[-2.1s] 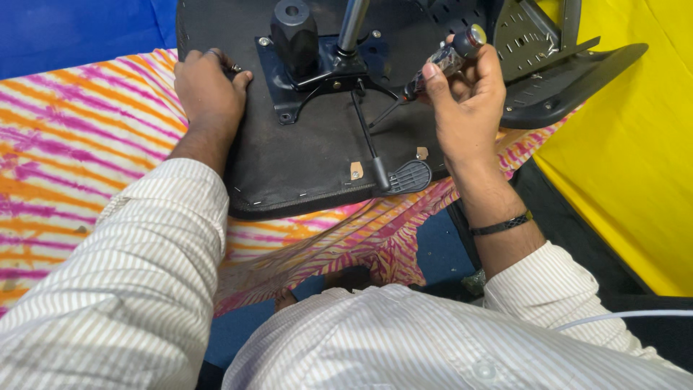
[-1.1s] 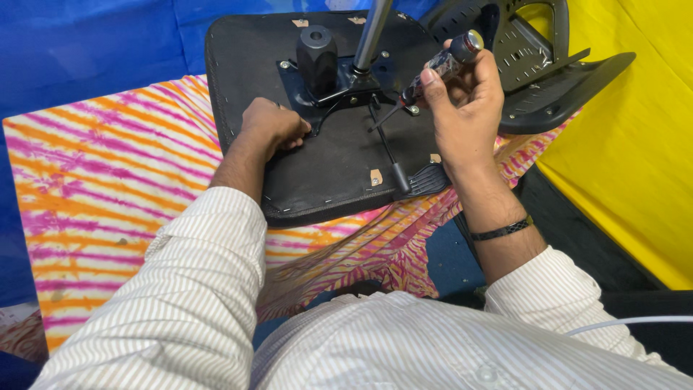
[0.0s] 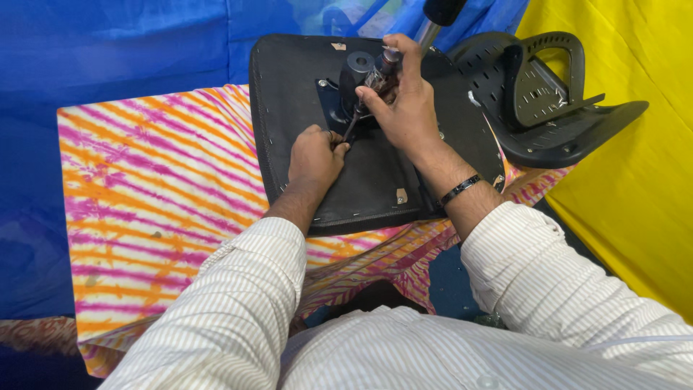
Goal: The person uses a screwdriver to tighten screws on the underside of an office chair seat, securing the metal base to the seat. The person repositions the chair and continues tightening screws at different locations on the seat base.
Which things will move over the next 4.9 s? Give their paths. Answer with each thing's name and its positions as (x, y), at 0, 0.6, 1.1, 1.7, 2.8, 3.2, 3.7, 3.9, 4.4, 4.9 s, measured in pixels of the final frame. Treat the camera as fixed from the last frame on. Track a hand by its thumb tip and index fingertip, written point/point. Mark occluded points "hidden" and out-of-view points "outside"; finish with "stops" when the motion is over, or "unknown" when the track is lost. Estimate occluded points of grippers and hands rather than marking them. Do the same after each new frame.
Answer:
screwdriver with dark patterned handle: (369, 91) (357, 91) (358, 91) (351, 86) (351, 84) (352, 84) (358, 87) stops
right hand: (360, 88)/(385, 43) (350, 70)/(363, 38) (348, 57)/(368, 43) (332, 70)/(358, 37) (347, 67)/(346, 27) (349, 67)/(352, 27) (342, 65)/(369, 48) (344, 65)/(368, 53) (345, 81)/(354, 46) (341, 74)/(360, 43)

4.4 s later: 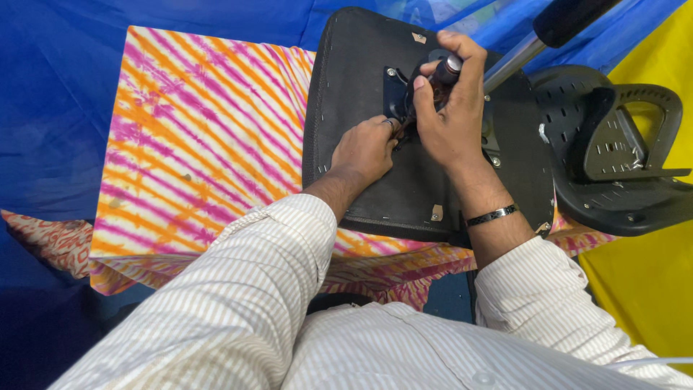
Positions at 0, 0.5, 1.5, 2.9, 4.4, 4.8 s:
screwdriver with dark patterned handle: (429, 96) (432, 93) (426, 83) (432, 86) (430, 81) (425, 78)
right hand: (421, 81)/(445, 46) (418, 72)/(452, 45) (411, 63)/(445, 30) (436, 63)/(451, 30) (425, 61)/(453, 30) (416, 67)/(438, 27)

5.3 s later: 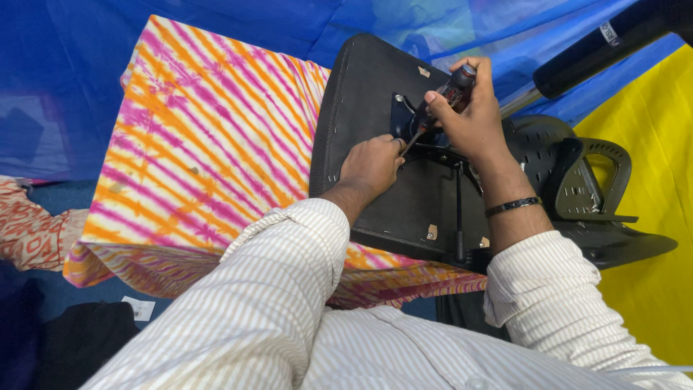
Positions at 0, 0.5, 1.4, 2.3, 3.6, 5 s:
right hand: (430, 96)/(454, 72) (435, 97)/(467, 76) (442, 91)/(459, 86) (453, 96)/(465, 77) (436, 95)/(453, 74) (431, 99)/(457, 74)

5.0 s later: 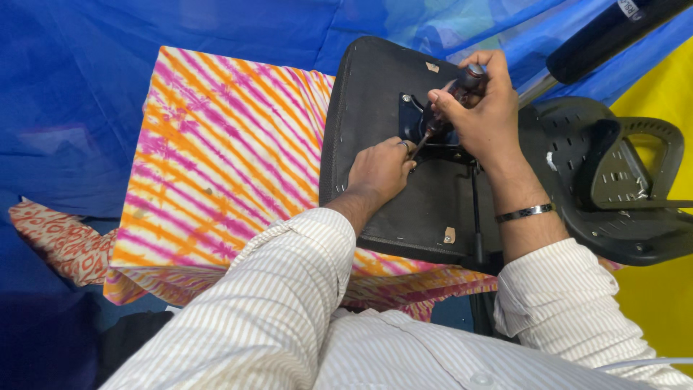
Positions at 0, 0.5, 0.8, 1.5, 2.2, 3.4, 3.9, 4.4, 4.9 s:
right hand: (436, 92)/(461, 63) (439, 90)/(462, 64) (438, 89)/(464, 64) (440, 97)/(463, 70) (444, 101)/(455, 65) (446, 109)/(464, 71) (444, 112)/(459, 78) (441, 110)/(456, 85) (447, 114)/(471, 87)

